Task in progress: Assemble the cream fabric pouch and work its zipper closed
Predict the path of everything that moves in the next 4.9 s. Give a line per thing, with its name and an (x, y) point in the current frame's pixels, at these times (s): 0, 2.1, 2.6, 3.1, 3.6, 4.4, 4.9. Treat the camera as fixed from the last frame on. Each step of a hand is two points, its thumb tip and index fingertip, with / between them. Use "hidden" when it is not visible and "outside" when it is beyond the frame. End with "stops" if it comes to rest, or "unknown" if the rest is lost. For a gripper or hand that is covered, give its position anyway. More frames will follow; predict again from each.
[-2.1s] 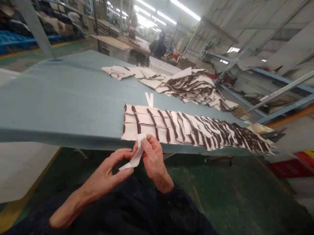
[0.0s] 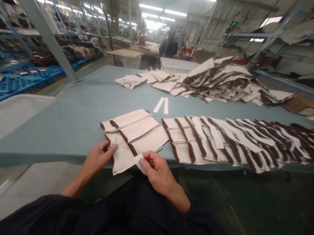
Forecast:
white fabric strip: (140, 162) outside outside outside outside outside outside
cream pouch with brown lining: (120, 151) (49, 215) hidden hidden outside outside outside
left hand: (119, 144)/(111, 151) (38, 184)/(41, 175) outside outside outside outside outside
right hand: (137, 159)/(139, 162) (97, 226)/outside outside outside outside outside outside

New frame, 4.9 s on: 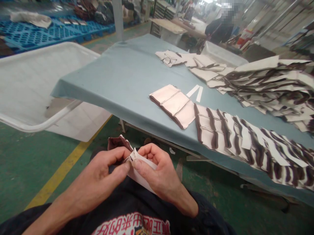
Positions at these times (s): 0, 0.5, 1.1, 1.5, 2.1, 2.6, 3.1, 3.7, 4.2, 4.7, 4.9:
white fabric strip: (136, 157) (135, 161) (137, 155) (143, 153) (135, 167) (138, 168) (138, 166) (138, 165) stops
cream pouch with brown lining: (135, 170) (134, 172) (134, 169) (133, 169) (127, 173) stops
left hand: (132, 160)/(131, 173) (137, 164)/(125, 179) (136, 156)/(130, 173) (140, 155)/(134, 172) (132, 158)/(129, 175) (132, 158)/(118, 179) (133, 158)/(117, 178) (133, 157)/(118, 179) (132, 157)/(117, 178) (129, 158)/(123, 172) (130, 167)/(129, 171)
right hand: (122, 168)/(134, 162) (123, 169)/(136, 167) (135, 158)/(136, 162) (142, 152)/(143, 157) (133, 164)/(137, 170) (128, 166)/(144, 170) (131, 165)/(141, 171) (133, 165)/(142, 170) (132, 166)/(142, 169) (129, 163)/(139, 167) (128, 164)/(139, 167)

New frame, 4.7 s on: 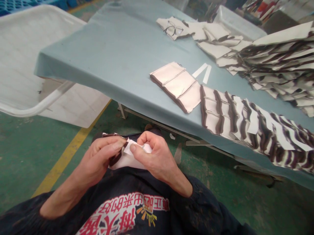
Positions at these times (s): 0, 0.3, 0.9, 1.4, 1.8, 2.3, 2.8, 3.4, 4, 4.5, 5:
white fabric strip: (137, 148) (137, 148) (134, 152) (131, 154) (130, 152) (128, 157) (140, 165) (136, 160) (135, 162) (142, 175) (139, 177)
cream pouch with brown lining: (126, 159) (126, 160) (128, 159) (125, 161) (126, 159) (124, 160) (126, 162) (127, 160) (128, 162) (128, 164) (127, 166)
left hand: (127, 142)/(121, 157) (129, 152)/(128, 155) (126, 153)/(128, 162) (122, 153)/(122, 162) (123, 153)/(124, 163) (122, 153)/(127, 162) (123, 158)/(131, 165) (126, 158)/(132, 166) (126, 158)/(133, 166) (127, 164)/(133, 170) (128, 168)/(133, 174)
right hand: (127, 148)/(138, 151) (127, 149)/(138, 152) (128, 150)/(140, 156) (123, 151)/(137, 159) (125, 149)/(136, 156) (126, 150)/(131, 155) (142, 136)/(140, 144) (129, 162)/(138, 163) (137, 155)/(139, 161) (122, 165)/(137, 158) (118, 166)/(136, 158)

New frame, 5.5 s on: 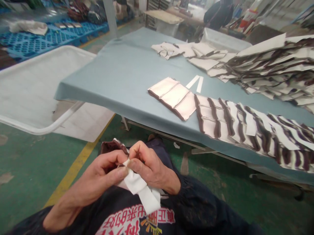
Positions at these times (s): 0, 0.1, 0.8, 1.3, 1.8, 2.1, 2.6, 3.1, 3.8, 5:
white fabric strip: (142, 192) (140, 190) (129, 212) (127, 215) (131, 212) (129, 211) (137, 205) (139, 208) (135, 207) (143, 214)
cream pouch with brown lining: (125, 174) (123, 173) (121, 180) (120, 182) (125, 178) (133, 178) (133, 176) (134, 180) (132, 177) (129, 186)
left hand: (136, 169)/(120, 177) (134, 166)/(117, 173) (120, 171)/(110, 189) (118, 169)/(114, 182) (113, 167)/(123, 171) (110, 171)/(128, 172) (128, 168)/(131, 162) (129, 167)/(123, 182) (136, 162)/(118, 172) (134, 171)/(113, 186)
right hand: (117, 171)/(132, 161) (115, 165)/(129, 158) (101, 199)/(119, 161) (113, 183)/(133, 173) (126, 171)/(135, 172) (123, 174)/(139, 173) (129, 171)/(146, 173) (138, 167)/(144, 176) (130, 160)/(138, 163) (112, 197)/(140, 180)

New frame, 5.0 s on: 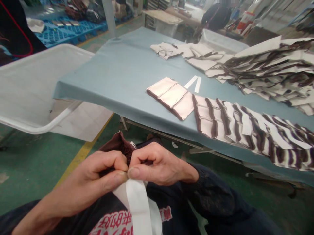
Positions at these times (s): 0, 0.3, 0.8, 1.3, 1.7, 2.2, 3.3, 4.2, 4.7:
white fabric strip: (140, 210) (139, 205) (135, 214) (88, 203) (95, 191) (108, 190) (100, 196) (99, 195) (96, 196)
cream pouch with brown lining: (127, 183) (125, 181) (125, 186) (130, 177) (135, 183) (136, 182) (135, 183) (132, 179) (130, 180)
left hand: (132, 169)/(112, 183) (121, 170)/(105, 173) (126, 171)/(99, 189) (98, 141)/(98, 156) (126, 149)/(129, 150) (128, 149)/(130, 163) unknown
right hand: (110, 193)/(138, 177) (130, 170)/(137, 174) (123, 170)/(131, 172) (126, 172)/(144, 156) (121, 185)/(152, 154) (125, 176)/(144, 158) (134, 161)/(145, 159) (131, 160)/(138, 155) (131, 154)/(138, 156)

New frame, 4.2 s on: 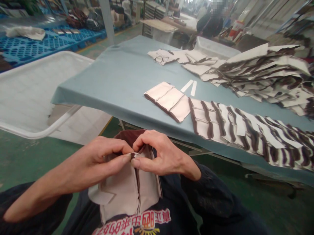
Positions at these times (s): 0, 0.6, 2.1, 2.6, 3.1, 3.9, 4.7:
white fabric strip: (100, 195) (96, 196) (99, 204) (98, 207) hidden hidden hidden
cream pouch with brown lining: (130, 180) (129, 181) (130, 182) (130, 185) (133, 186) (131, 184) (131, 194)
left hand: (128, 154)/(124, 168) (121, 152)/(128, 159) (117, 151)/(116, 164) (126, 158)/(114, 174) (133, 154)/(107, 169) unknown
right hand: (130, 161)/(137, 156) (130, 155)/(137, 157) (134, 158)/(137, 164) (136, 164)/(134, 171) (122, 169)/(145, 160) (133, 167)/(143, 169) (124, 169)/(134, 171)

